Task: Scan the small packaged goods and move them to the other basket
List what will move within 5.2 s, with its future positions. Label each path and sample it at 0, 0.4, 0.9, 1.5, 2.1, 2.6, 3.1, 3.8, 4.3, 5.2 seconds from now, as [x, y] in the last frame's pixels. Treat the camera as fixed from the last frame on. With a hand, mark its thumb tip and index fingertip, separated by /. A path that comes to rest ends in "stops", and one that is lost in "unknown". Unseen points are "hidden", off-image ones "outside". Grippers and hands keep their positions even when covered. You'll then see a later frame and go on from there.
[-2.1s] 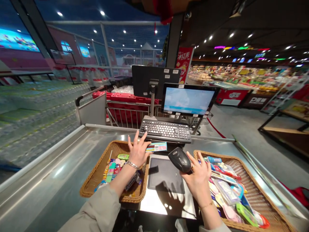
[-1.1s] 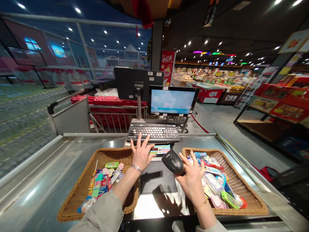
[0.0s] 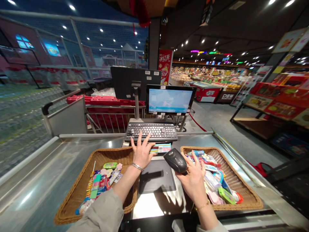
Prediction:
black handheld barcode scanner: [176, 160] [188, 161] [207, 164] [233, 172] [253, 182] [223, 163] [186, 157] [157, 161] [148, 164] [149, 165]
flat multicolored striped packet: [161, 148] [169, 148] [182, 151] [196, 156] [213, 158] hidden hidden hidden hidden hidden
slim white packet with blue-purple end: hidden hidden hidden hidden hidden hidden hidden hidden [122, 190] [125, 180]
left hand: [156, 153]/[155, 145] [163, 153]/[163, 144] [175, 154]/[175, 146] [187, 157]/[189, 149] [203, 158]/[215, 152] [186, 152]/[187, 142] [157, 155]/[158, 147] [127, 167]/[127, 158] [121, 182]/[121, 171] [128, 185]/[128, 178]
right hand: [177, 171]/[177, 167] [186, 170]/[189, 163] [204, 173]/[206, 171] [228, 179]/[232, 180] [246, 187]/[250, 190] [218, 170]/[221, 169] [184, 164]/[186, 162] [157, 168]/[158, 165] [148, 172]/[150, 168] [149, 173]/[150, 170]

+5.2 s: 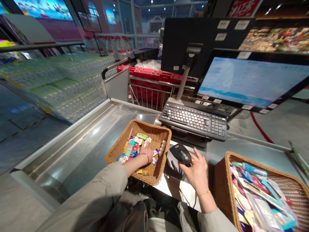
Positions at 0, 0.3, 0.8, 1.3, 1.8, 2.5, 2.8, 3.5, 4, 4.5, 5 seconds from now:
black handheld barcode scanner: [181, 154] [181, 153] [179, 153] [181, 153] [182, 154] [187, 158] [188, 157] [184, 153] [186, 153] [188, 155] [192, 156]
slim white packet with blue-purple end: [153, 155] [151, 145] [147, 151] [147, 153] [144, 156] [144, 156] [144, 156] [145, 149] [145, 148] [147, 148] [152, 149]
left hand: [154, 158]/[155, 152] [150, 150]/[151, 147] [142, 147]/[143, 144] [139, 155]/[141, 149] [141, 154]/[139, 147] unknown
right hand: [180, 161]/[181, 159] [180, 161]/[181, 159] [179, 161]/[179, 158] [180, 162]/[181, 158] [180, 163]/[182, 159] [185, 165]/[188, 160] [187, 165]/[189, 158] [183, 161]/[184, 158] [186, 162]/[186, 158] [187, 164]/[188, 159] [191, 165]/[192, 159]

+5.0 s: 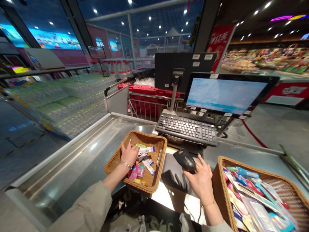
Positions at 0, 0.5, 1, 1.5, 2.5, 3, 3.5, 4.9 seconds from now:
black handheld barcode scanner: [185, 160] [191, 163] [198, 168] [202, 171] [217, 175] [248, 192] [297, 221] [234, 176]
slim white packet with blue-purple end: [146, 150] [170, 147] [187, 150] [190, 151] [205, 155] [238, 167] [269, 180] hidden
left hand: [137, 152]/[140, 150] [158, 148]/[161, 146] [172, 150]/[175, 148] [176, 151]/[178, 149] [185, 151]/[188, 149] [203, 158]/[205, 156] [221, 165]/[223, 164] [196, 154]/[200, 147]
right hand: [185, 169]/[185, 164] [192, 172]/[192, 166] [200, 178]/[199, 173] [203, 183]/[202, 176] [214, 184]/[217, 178] [242, 199]/[247, 195] [289, 228]/[294, 230] [230, 185]/[234, 181]

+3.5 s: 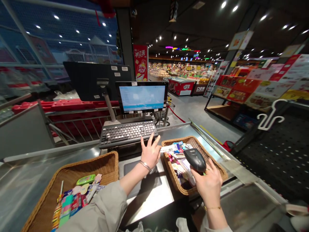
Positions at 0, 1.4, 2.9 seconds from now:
black handheld barcode scanner: [195, 160] [168, 154] [123, 170]
left hand: [160, 151]/[161, 149] [142, 154]/[143, 146] [74, 197]/[80, 182]
right hand: [193, 167]/[196, 165] [167, 163]/[169, 158] [125, 177]/[126, 174]

